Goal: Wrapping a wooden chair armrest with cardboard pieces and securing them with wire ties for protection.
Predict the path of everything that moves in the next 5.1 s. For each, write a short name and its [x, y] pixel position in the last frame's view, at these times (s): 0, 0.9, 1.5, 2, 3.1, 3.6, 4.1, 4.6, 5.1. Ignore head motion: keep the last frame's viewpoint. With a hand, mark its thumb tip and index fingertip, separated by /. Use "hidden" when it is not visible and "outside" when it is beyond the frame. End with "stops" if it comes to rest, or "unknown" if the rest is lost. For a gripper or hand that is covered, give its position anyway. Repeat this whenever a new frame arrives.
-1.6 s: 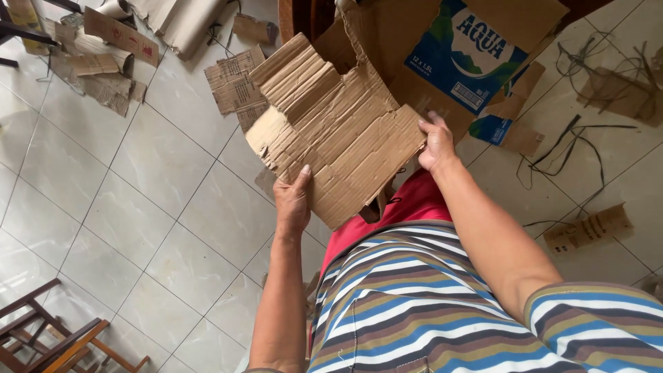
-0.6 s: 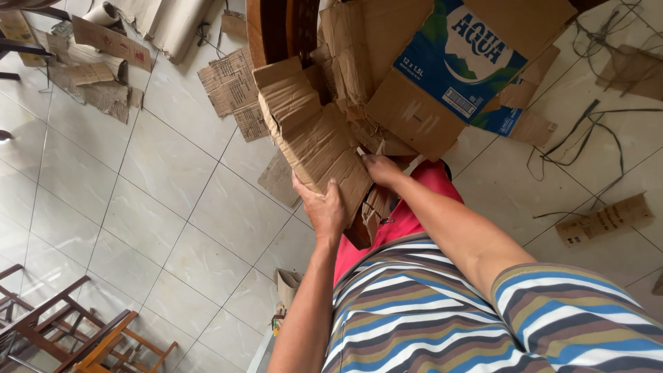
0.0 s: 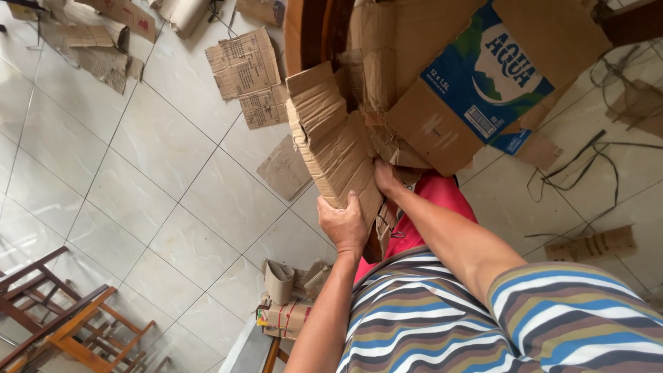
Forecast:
creased brown cardboard piece: [331, 143] [337, 146] [340, 142] [346, 141] [332, 149] [332, 151] [327, 142] [332, 143] [326, 146]
right hand: [375, 159]/[371, 164] [378, 126]/[379, 136] [377, 135]/[374, 143] [385, 121]/[373, 125] [356, 131]/[358, 133] [358, 128]/[359, 128] [356, 153]/[359, 146] [395, 198]/[392, 187] [369, 161]/[373, 164]

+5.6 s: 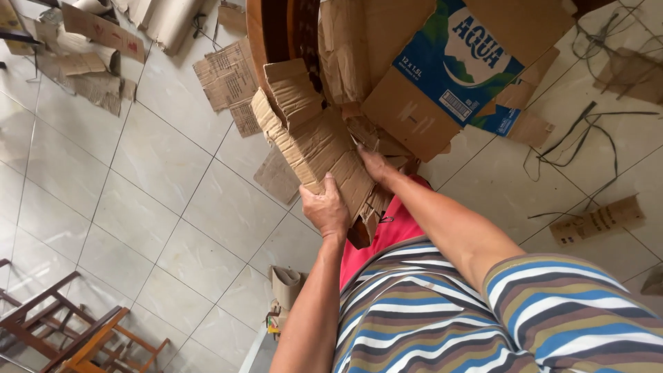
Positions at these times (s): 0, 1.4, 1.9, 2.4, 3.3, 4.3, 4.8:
creased brown cardboard piece: [313, 143] [310, 140] [313, 135] [341, 97] stops
left hand: [329, 171]/[318, 183] [326, 171]/[318, 186] [331, 187]/[308, 180] [244, 216]/[250, 212] [157, 151]/[173, 156] [95, 107]/[114, 104] outside
right hand: [355, 144]/[357, 153] [356, 156]/[363, 154] [343, 154]/[342, 144] [342, 161]/[349, 148] outside outside outside

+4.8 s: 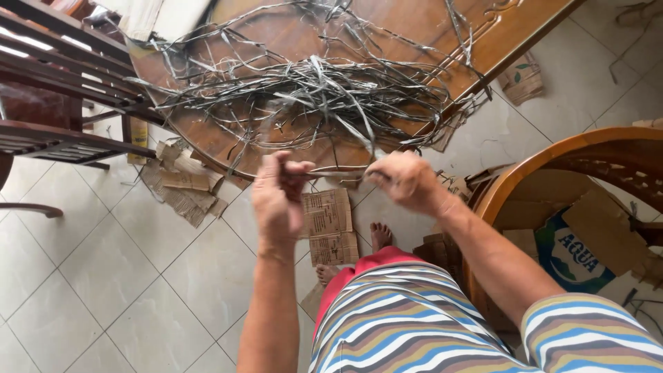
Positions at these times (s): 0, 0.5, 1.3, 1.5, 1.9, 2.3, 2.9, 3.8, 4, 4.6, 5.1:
creased brown cardboard piece: [512, 294] [512, 294] [512, 294] [512, 294] [512, 294] [497, 278] [509, 347] [485, 337] [478, 326] [478, 322] [481, 318]
grey tie strand: [347, 169] [356, 150] [480, 324] [468, 353] [473, 333] [485, 317] outside outside outside outside outside
left hand: [267, 158]/[286, 153] [210, 189]/[229, 176] [346, 266]/[356, 274] [350, 296]/[359, 301] [405, 331]/[418, 329] [439, 346]/[453, 345] [350, 328]/[343, 323] [482, 358]/[473, 358] [478, 351]/[467, 321] outside outside
right hand: [365, 178]/[364, 173] [484, 95]/[465, 106] outside/[618, 361] outside [574, 329]/[579, 326] [530, 306]/[531, 304] outside outside outside outside [556, 346]/[557, 343]

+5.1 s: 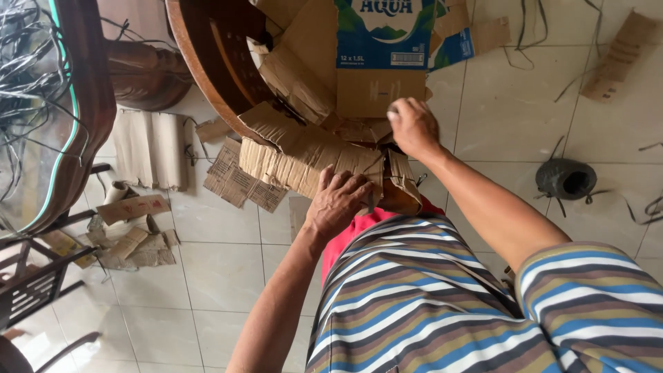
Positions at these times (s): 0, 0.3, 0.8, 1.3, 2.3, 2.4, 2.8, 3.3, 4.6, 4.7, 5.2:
creased brown cardboard piece: [309, 155] [305, 152] [302, 149] [301, 149] [292, 153] [287, 152] [267, 166] [290, 172] stops
grey tie strand: [383, 166] [373, 187] [370, 180] [367, 175] [372, 179] [368, 177] [382, 180] [379, 177] [412, 175] [413, 174] [352, 209]
left hand: [360, 208]/[375, 183] [365, 206]/[375, 182] [366, 208]/[377, 184] [368, 207]/[382, 188] [366, 205]/[374, 188] [365, 206]/[373, 189] [359, 211]/[364, 194] [337, 218]/[329, 210] [349, 185]/[361, 187] [352, 186]/[364, 190] [335, 208]/[347, 212]
right hand: [392, 117]/[394, 113] [369, 165]/[378, 180] [371, 165]/[373, 177] [370, 173]/[365, 176] [346, 137]/[356, 156] [336, 135]/[356, 156] [333, 133]/[347, 138] [312, 150]/[330, 156] [397, 153]/[410, 160] [397, 152]/[411, 160] [337, 162]/[355, 167]

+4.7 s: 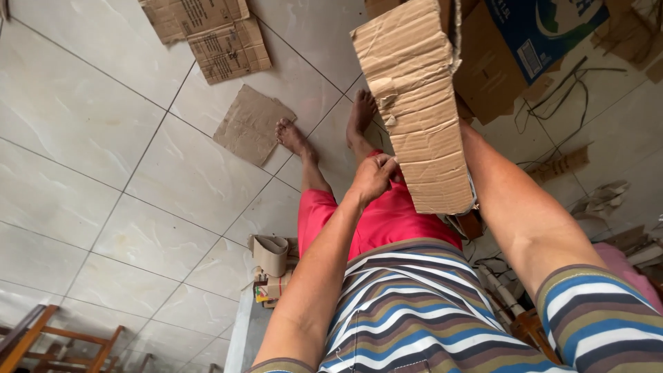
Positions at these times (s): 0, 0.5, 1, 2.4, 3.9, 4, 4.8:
creased brown cardboard piece: [417, 109] [417, 109] [417, 127] [419, 94] stops
grey tie strand: [471, 189] [385, 180] [382, 198] [481, 193] [481, 180] [480, 182] [459, 159]
left hand: [400, 155]/[401, 165] [372, 168]/[377, 180] [379, 233]/[371, 243] [499, 206]/[476, 208] [466, 188]/[458, 187] [467, 183]/[463, 183] [455, 171]/[453, 166]
right hand: [474, 157]/[461, 166] [418, 120]/[412, 134] [455, 144]/[438, 146] [477, 189]/[452, 202] [495, 187]/[478, 200] [507, 190]/[490, 203] [513, 213]/[501, 200]

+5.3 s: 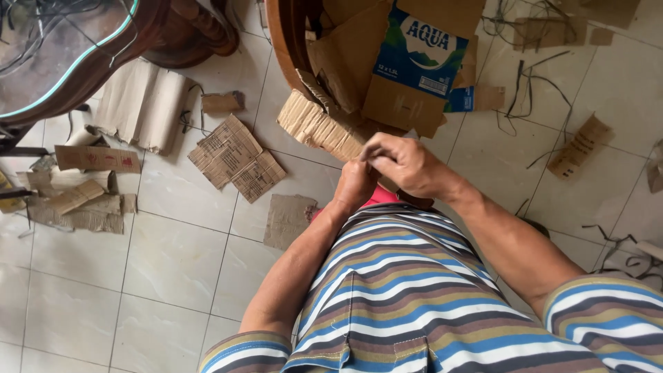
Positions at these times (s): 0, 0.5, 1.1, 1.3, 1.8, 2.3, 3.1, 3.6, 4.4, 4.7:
grey tie strand: [368, 153] [374, 145] [382, 169] [383, 166] [402, 160] [400, 164] [379, 166] [363, 156] [373, 141] [375, 143]
left hand: [383, 160]/[380, 156] [382, 157]/[385, 164] [378, 168]/[381, 178] [378, 167]/[384, 174] [378, 177]/[383, 171] [384, 180]/[390, 175] [354, 163]/[376, 172] [366, 163]/[367, 190] [376, 153]/[374, 164] [379, 160]/[370, 173]
right hand: [373, 158]/[359, 154] [385, 148]/[388, 152] [401, 177]/[394, 185] [397, 183]/[398, 190] [401, 142]/[398, 140] [381, 156]/[376, 155] [402, 125]/[394, 139] [395, 124]/[387, 137] [378, 122]/[376, 136] [381, 120]/[380, 141]

